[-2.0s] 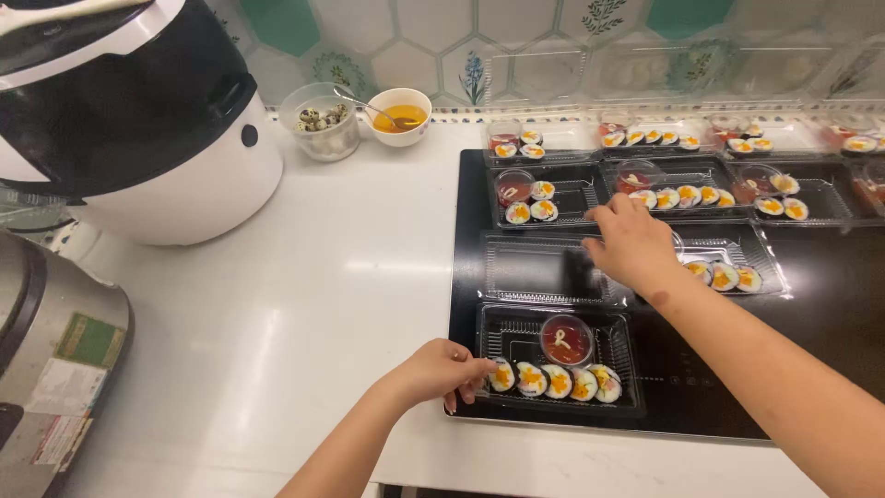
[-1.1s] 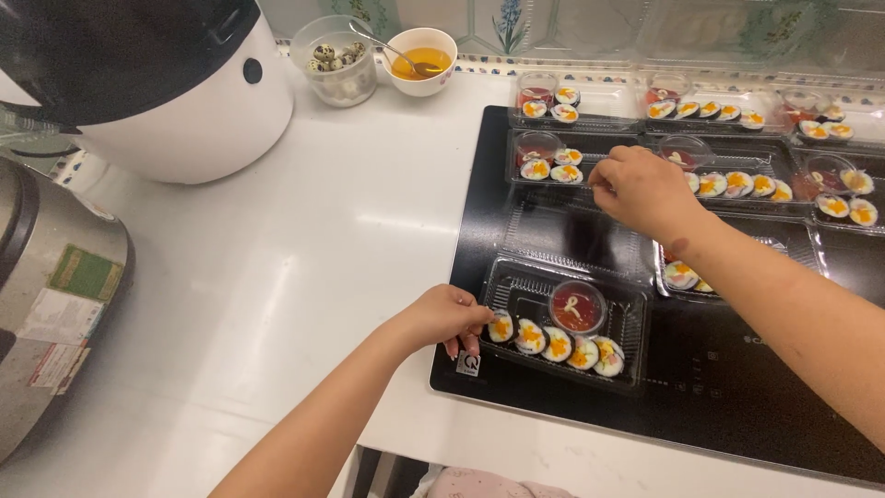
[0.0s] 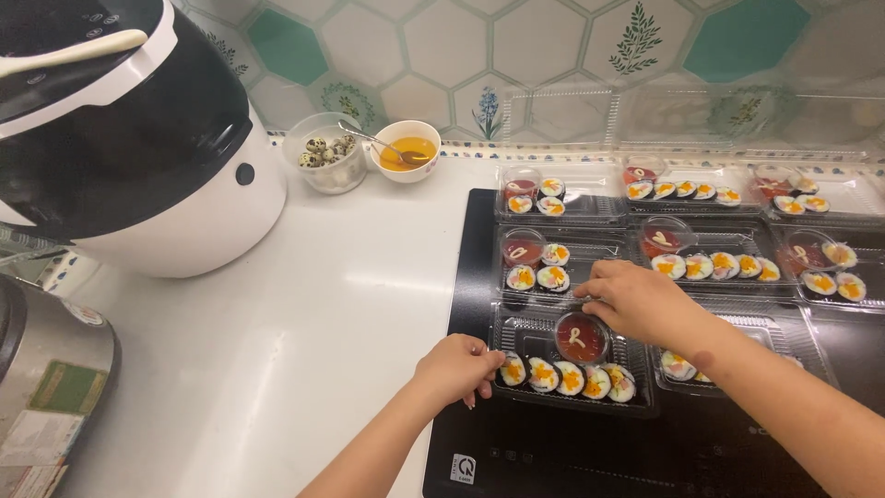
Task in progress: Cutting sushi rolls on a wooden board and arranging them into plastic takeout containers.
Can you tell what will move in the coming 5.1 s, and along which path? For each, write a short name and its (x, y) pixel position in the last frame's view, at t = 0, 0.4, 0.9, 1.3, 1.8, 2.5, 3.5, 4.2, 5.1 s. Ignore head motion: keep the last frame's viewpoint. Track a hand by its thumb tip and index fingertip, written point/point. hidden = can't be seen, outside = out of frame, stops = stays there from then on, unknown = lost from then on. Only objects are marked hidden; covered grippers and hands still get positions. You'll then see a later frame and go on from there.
small cup of red sauce: (581, 338) (581, 336) (559, 332) (528, 328) hidden hidden hidden hidden hidden
empty clear clamshell container: hidden hidden hidden hidden hidden outside (36, 214) hidden (275, 458)
left hand: (502, 357)/(490, 379) (505, 354)/(487, 381) (493, 365)/(479, 369) (489, 365)/(476, 369) (417, 390)/(405, 397) outside outside outside outside
right hand: (586, 309)/(575, 295) (583, 304)/(574, 283) (580, 331)/(592, 318) (547, 323)/(557, 319) (485, 331)/(505, 354) outside outside/(1, 226) (397, 343)/(395, 332) outside

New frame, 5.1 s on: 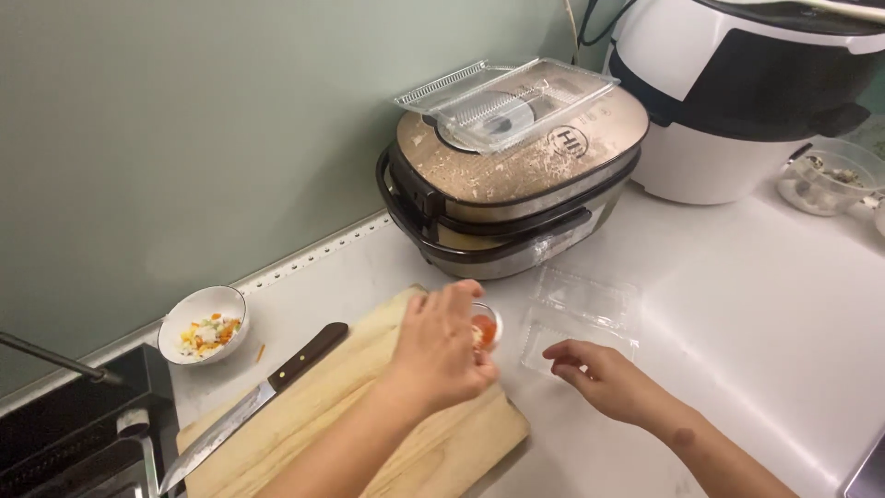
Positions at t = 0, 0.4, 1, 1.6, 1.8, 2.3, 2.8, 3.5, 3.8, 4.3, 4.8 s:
small cup of red sauce: (480, 329) (560, 341) (549, 347) hidden hidden hidden (549, 340) stops
seaweed-wrapped sushi roll: hidden hidden hidden outside outside outside outside (349, 432) (352, 436) (354, 428) (354, 425)
kitchen knife with wooden handle: (260, 396) (260, 396) (260, 396) (260, 396) (260, 396) (260, 396) (260, 396) (369, 337) (422, 376) (409, 442) (381, 426)
left hand: (473, 352)/(467, 294) (558, 369)/(552, 305) (536, 417)/(532, 361) (368, 450)/(354, 419) outside outside outside (341, 456)/(335, 427) (372, 456)/(336, 407) (375, 443)/(351, 417) (373, 437)/(351, 411)
right hand: (557, 368)/(547, 357) (582, 342)/(567, 327) (561, 332)/(552, 322) (442, 349)/(454, 340) (270, 486)/(260, 471) outside (276, 434)/(266, 423) (411, 367)/(406, 350) (430, 413)/(440, 414) (427, 488)/(447, 479) (395, 471)/(415, 467)

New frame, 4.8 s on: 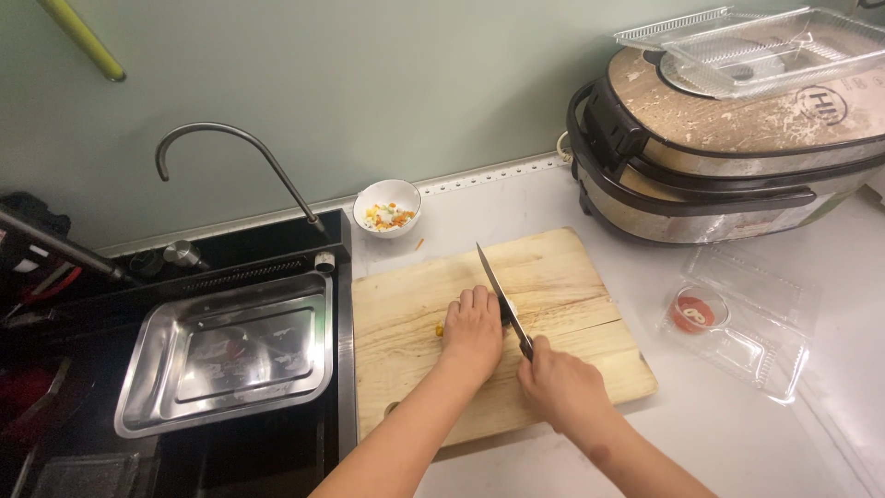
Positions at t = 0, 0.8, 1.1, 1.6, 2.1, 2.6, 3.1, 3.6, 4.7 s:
seaweed-wrapped sushi roll: (487, 317) (489, 321) (488, 321) (459, 334) (472, 334) (487, 320) (489, 319) (489, 320) (433, 321)
kitchen knife with wooden handle: (516, 322) (533, 353) (523, 342) (546, 341) (576, 345) (528, 354) (517, 336) (515, 336) (598, 346)
left hand: (502, 331)/(489, 303) (504, 328)/(488, 300) (494, 324)/(486, 296) (476, 327)/(434, 279) (461, 351)/(476, 328) (480, 341)/(478, 306) (486, 330)/(483, 304) (487, 331)/(481, 298) (515, 346)/(505, 275)
right hand: (525, 357)/(542, 363) (538, 381)/(558, 389) (531, 376)/(551, 383) (548, 366)/(561, 383) (576, 375)/(588, 395) (535, 393)/(557, 405) (521, 369)/(539, 374) (518, 366)/(537, 373) (607, 374)/(627, 383)

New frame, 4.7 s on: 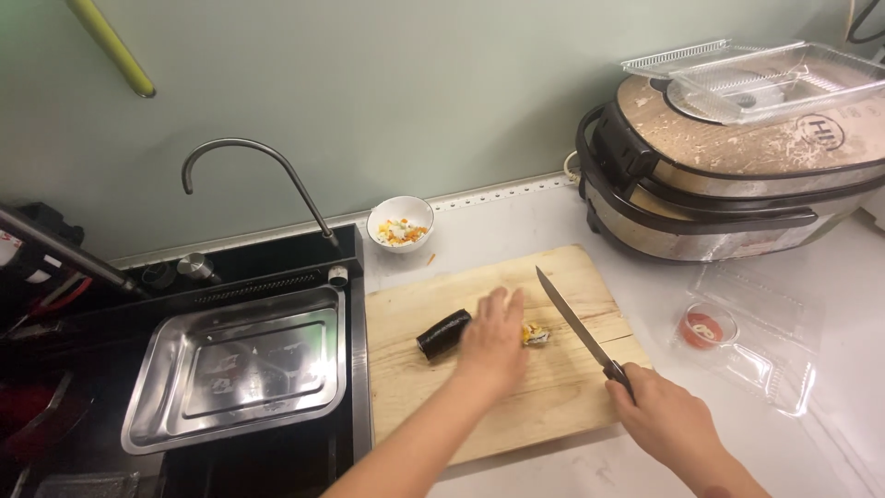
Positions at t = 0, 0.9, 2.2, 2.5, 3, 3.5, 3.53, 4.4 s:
kitchen knife with wooden handle: (602, 357) (545, 324) (458, 235) (458, 240) (478, 245) (571, 335) (572, 336) (487, 255)
sushi roll end trimmings: (534, 335) (487, 272) (395, 228) stops
left hand: (522, 356)/(512, 286) (489, 279)/(469, 239) (379, 225)/(381, 188) (380, 237)/(389, 203) (387, 254)/(411, 218) (493, 320)/(504, 282) (494, 319)/(505, 284) (410, 212)/(412, 189)
right hand: (611, 384)/(630, 392) (551, 347)/(568, 367) (469, 249)/(484, 257) (469, 256)/(483, 261) (487, 262)/(501, 267) (597, 361)/(598, 348) (597, 363)/(598, 348) (502, 268)/(506, 265)

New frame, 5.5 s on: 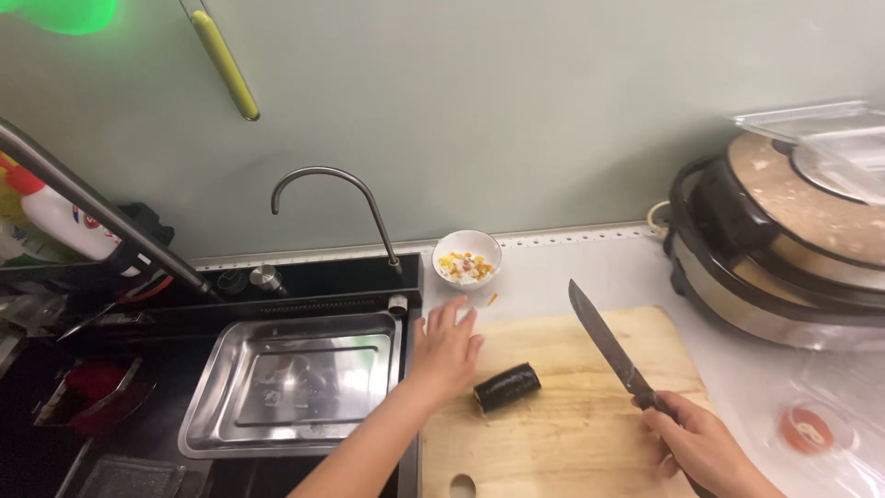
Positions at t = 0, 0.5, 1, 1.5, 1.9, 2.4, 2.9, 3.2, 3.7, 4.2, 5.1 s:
seaweed-wrapped sushi roll: (506, 387) (521, 386) (559, 386) (558, 383) (556, 384) stops
kitchen knife with wooden handle: (629, 376) (633, 417) (607, 428) (596, 423) (582, 394) (574, 380) (573, 388) (584, 410) (593, 442) (601, 431) (577, 403)
left hand: (478, 344)/(474, 311) (534, 417)/(511, 379) (575, 407)/(550, 363) (571, 405)/(547, 365) (555, 401)/(546, 367) (554, 402)/(545, 363) (558, 404)/(546, 365) (555, 391)/(548, 363) (550, 397)/(543, 365) (565, 411)/(543, 367) (552, 409)/(536, 368)
right hand: (646, 412)/(637, 404) (651, 460)/(645, 455) (619, 475)/(632, 459) (606, 468)/(623, 467) (590, 428)/(605, 441) (581, 410)/(593, 430) (582, 421)/(596, 441) (595, 447)/(608, 467) (601, 477)/(628, 490) (606, 470)/(635, 486) (582, 431)/(599, 448)

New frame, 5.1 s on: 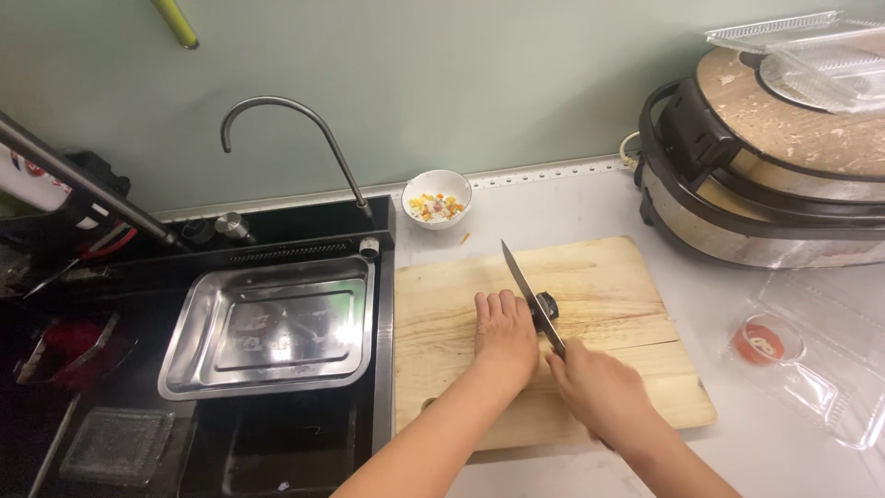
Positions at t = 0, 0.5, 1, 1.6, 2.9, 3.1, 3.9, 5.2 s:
seaweed-wrapped sushi roll: (526, 313) (526, 316) (523, 315) (521, 323) (515, 317) (513, 317) (516, 319) (507, 323)
kitchen knife with wooden handle: (549, 329) (552, 341) (567, 375) (578, 354) (555, 365) (527, 326) (577, 404) (518, 327)
left hand: (527, 339)/(511, 302) (524, 337)/(509, 299) (519, 351)/(506, 300) (529, 349)/(515, 320) (516, 339)/(499, 307) (511, 334)/(500, 303) (516, 337)/(497, 304) (509, 347)/(492, 315)
right hand: (553, 355)/(571, 370) (556, 361)/(572, 376) (577, 408)/(598, 409) (578, 382)/(598, 405) (564, 405)/(589, 407) (537, 361)/(557, 368) (586, 439)/(612, 440) (524, 359)/(542, 374)

